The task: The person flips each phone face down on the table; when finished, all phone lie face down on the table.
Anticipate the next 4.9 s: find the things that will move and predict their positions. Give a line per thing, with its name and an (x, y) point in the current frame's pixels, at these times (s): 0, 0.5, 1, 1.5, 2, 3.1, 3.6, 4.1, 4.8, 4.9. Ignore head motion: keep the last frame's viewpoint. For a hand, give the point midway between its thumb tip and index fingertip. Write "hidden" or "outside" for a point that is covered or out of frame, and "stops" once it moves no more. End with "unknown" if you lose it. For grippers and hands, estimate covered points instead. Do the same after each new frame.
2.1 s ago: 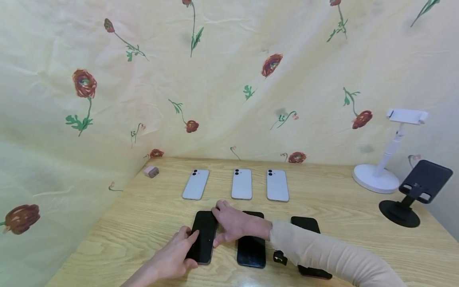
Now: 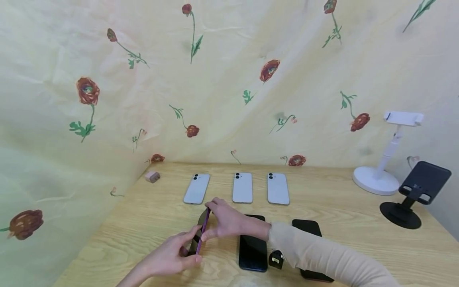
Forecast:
pink smartphone: (201, 233) (198, 232) (193, 232) (192, 234) (189, 234) (183, 234) (181, 234) (179, 236) stops
left hand: (208, 241) (204, 239) (200, 235) (196, 233) (193, 233) (184, 233) (180, 235) (177, 237) (178, 244) (179, 245)
right hand: (210, 221) (206, 219) (203, 218) (200, 217) (199, 219) (197, 229) (196, 230) (196, 231) stops

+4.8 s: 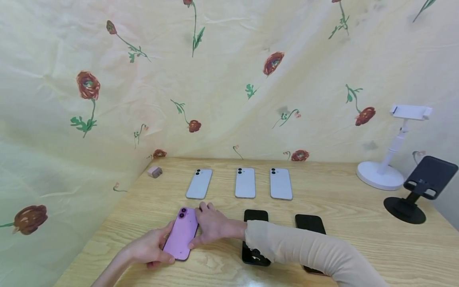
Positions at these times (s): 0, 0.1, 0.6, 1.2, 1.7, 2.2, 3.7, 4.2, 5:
left hand: (182, 240) (182, 240) (180, 237) (242, 243) (259, 244) (263, 247) (264, 246) (263, 240) (261, 237)
right hand: (198, 229) (198, 229) (212, 221) (274, 219) (273, 224) (271, 225) (271, 223) (269, 218) (261, 213)

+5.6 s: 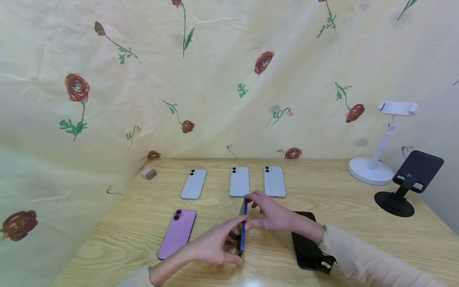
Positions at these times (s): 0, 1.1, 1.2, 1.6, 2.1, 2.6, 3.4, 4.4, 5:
blue smartphone: (242, 229) (235, 230) (235, 230) (234, 231) (232, 232) (230, 234) stops
left hand: (254, 237) (242, 228) (241, 228) (236, 229) (233, 232) (231, 236) (231, 241) (261, 234) (307, 248)
right hand: (250, 212) (243, 220) (244, 221) (245, 223) (245, 225) (245, 226) (244, 226) (309, 217) (327, 228)

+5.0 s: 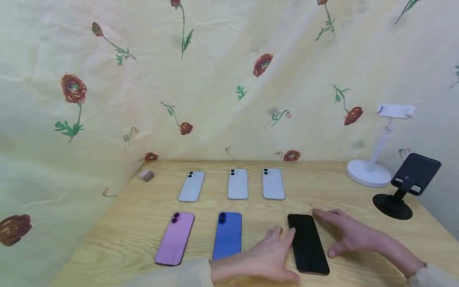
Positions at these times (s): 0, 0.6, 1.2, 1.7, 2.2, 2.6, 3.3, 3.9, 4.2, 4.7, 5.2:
pink smartphone: (308, 243) (308, 243) (309, 243) (308, 243) (309, 243) (308, 242) (308, 239) (302, 236) (301, 236) (297, 237) (293, 237)
left hand: (306, 252) (313, 256) (314, 258) (313, 258) (314, 259) (314, 257) (315, 249) (312, 246) (313, 245) (309, 237) (305, 236)
right hand: (326, 231) (323, 233) (321, 232) (321, 232) (321, 232) (322, 231) (321, 226) (312, 222) (311, 221) (305, 222) (302, 225)

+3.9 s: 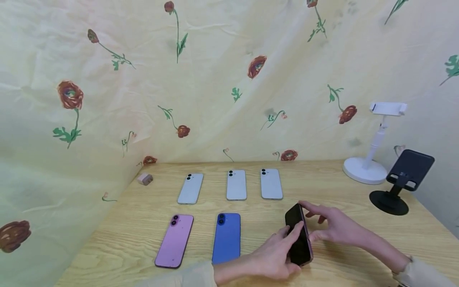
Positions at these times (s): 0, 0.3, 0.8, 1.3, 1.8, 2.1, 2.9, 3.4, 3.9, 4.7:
pink smartphone: (299, 234) (298, 234) (294, 235) (291, 236) (288, 236) (287, 236) (284, 236) (282, 237) stops
left hand: (310, 244) (310, 243) (306, 235) (302, 234) (298, 235) (296, 235) (289, 236) (284, 238) (282, 238) (285, 243)
right hand: (310, 221) (308, 219) (303, 220) (299, 223) (296, 227) (294, 228) (293, 230) (293, 234) stops

